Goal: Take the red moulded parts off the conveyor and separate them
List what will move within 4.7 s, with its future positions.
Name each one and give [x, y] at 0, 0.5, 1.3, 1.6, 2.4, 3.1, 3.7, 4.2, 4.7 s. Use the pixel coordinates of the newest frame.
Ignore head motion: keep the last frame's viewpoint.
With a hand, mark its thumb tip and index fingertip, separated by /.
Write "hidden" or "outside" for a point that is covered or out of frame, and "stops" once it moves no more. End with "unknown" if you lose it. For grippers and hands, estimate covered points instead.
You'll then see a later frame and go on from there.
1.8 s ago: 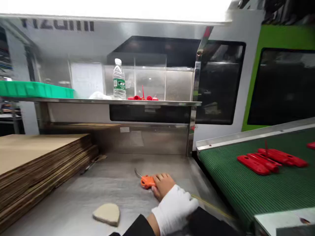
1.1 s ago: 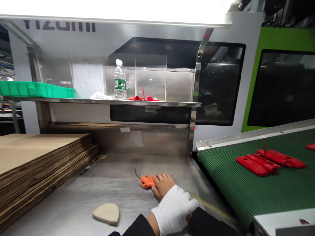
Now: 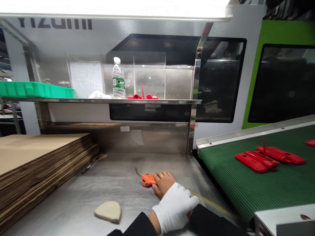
right hand: [153, 187]/[154, 177] [152, 187]/[153, 177] [156, 178]/[158, 171] [155, 180]/[157, 177] [152, 185]/[153, 176] stops

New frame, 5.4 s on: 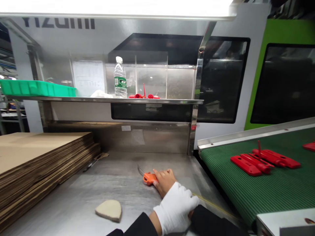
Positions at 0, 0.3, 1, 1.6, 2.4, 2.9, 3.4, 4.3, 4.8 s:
orange air blow gun: [152, 178] [152, 177] [153, 177] [152, 178] [148, 187] [150, 184] [153, 177] [149, 173] [152, 179]
red moulded plastic part: [277, 158] [277, 158] [277, 158] [277, 158] [277, 158] [277, 158] [277, 158] [277, 158] [310, 160]
left hand: [189, 215]/[190, 209] [190, 216]/[191, 210] [190, 216]/[190, 210] [190, 216]/[191, 210] [192, 199]/[198, 202] [193, 200]/[190, 199] [178, 183]/[176, 167] [171, 180]/[170, 181] [160, 201]/[163, 196]
right hand: [153, 183]/[154, 172] [153, 185]/[154, 172] [154, 182]/[155, 170] [154, 184]/[155, 175] [153, 190]/[149, 183] [156, 186]/[155, 178] [169, 175]/[169, 172] [203, 143]/[207, 139] [240, 141]/[247, 142]

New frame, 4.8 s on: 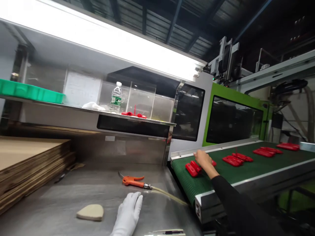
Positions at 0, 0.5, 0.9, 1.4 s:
red moulded plastic part: [193, 168] outside outside outside
red moulded plastic part: [210, 163] outside outside outside
left hand: [140, 199]/[142, 197] outside/[133, 232] outside outside
right hand: [194, 155]/[197, 155] [171, 234]/[166, 210] outside outside

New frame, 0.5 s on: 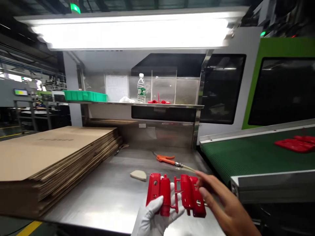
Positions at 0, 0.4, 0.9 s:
red moulded plastic part: [158, 193] [147, 204] [156, 205]
red moulded plastic part: [193, 195] [188, 205] [195, 204]
left hand: [162, 194]/[167, 184] [137, 197]/[152, 192] [166, 211]/[173, 201]
right hand: [199, 191]/[195, 175] [197, 196]/[187, 199] [203, 196]/[200, 202]

